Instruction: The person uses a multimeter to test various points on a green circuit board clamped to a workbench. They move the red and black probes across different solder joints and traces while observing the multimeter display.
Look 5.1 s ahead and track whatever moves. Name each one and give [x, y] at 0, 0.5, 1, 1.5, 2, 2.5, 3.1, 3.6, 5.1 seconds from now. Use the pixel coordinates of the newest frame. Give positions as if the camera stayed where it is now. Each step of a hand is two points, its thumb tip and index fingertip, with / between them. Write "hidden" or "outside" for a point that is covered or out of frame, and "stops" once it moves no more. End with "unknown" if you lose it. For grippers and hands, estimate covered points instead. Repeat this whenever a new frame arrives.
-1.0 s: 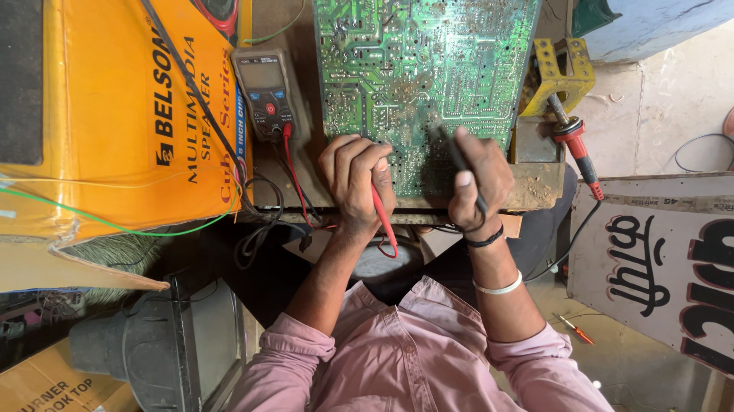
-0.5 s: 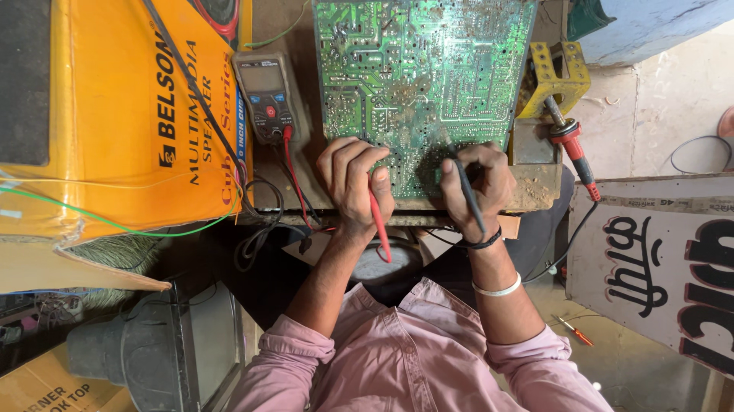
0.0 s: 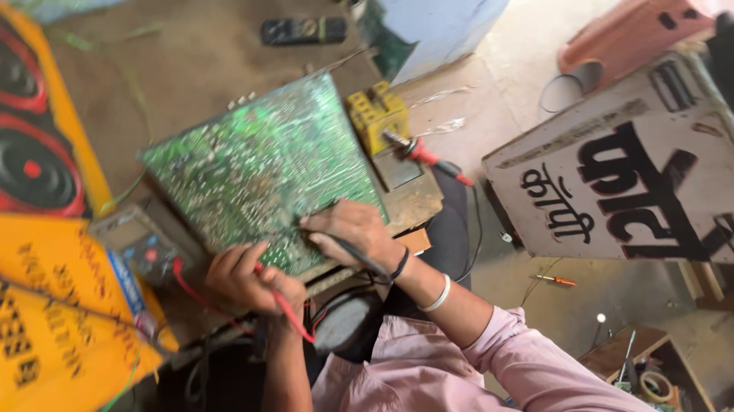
red multimeter probe: [284, 304] [286, 303] [284, 304] [284, 305] [284, 304] [284, 304] [285, 306] [284, 306] [303, 256]
black multimeter probe: [350, 248] [351, 244] [348, 254] [348, 253] [349, 252] [350, 251] [349, 255] [348, 255] [370, 211]
left hand: [266, 271]/[260, 244] [267, 269]/[263, 242] [269, 267]/[272, 244] [269, 267]/[272, 244] [270, 269]/[273, 245] [270, 269]/[273, 246] [270, 269]/[274, 245] [269, 270]/[275, 246] [310, 225]/[291, 218]
right hand: [313, 237]/[307, 218] [316, 233]/[318, 221] [312, 236]/[317, 231] [312, 236]/[318, 231] [314, 231]/[323, 228] [314, 233]/[320, 230] [314, 233]/[321, 232] [314, 234]/[320, 231] [352, 198]/[357, 191]

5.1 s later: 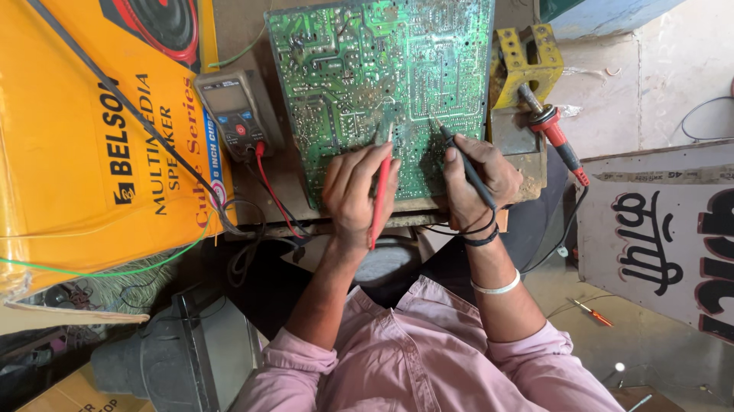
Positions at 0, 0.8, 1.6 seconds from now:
red multimeter probe: [382, 187] [400, 176] [402, 175]
left hand: [400, 157]/[387, 142] [416, 146]/[413, 129] [417, 146]/[414, 128]

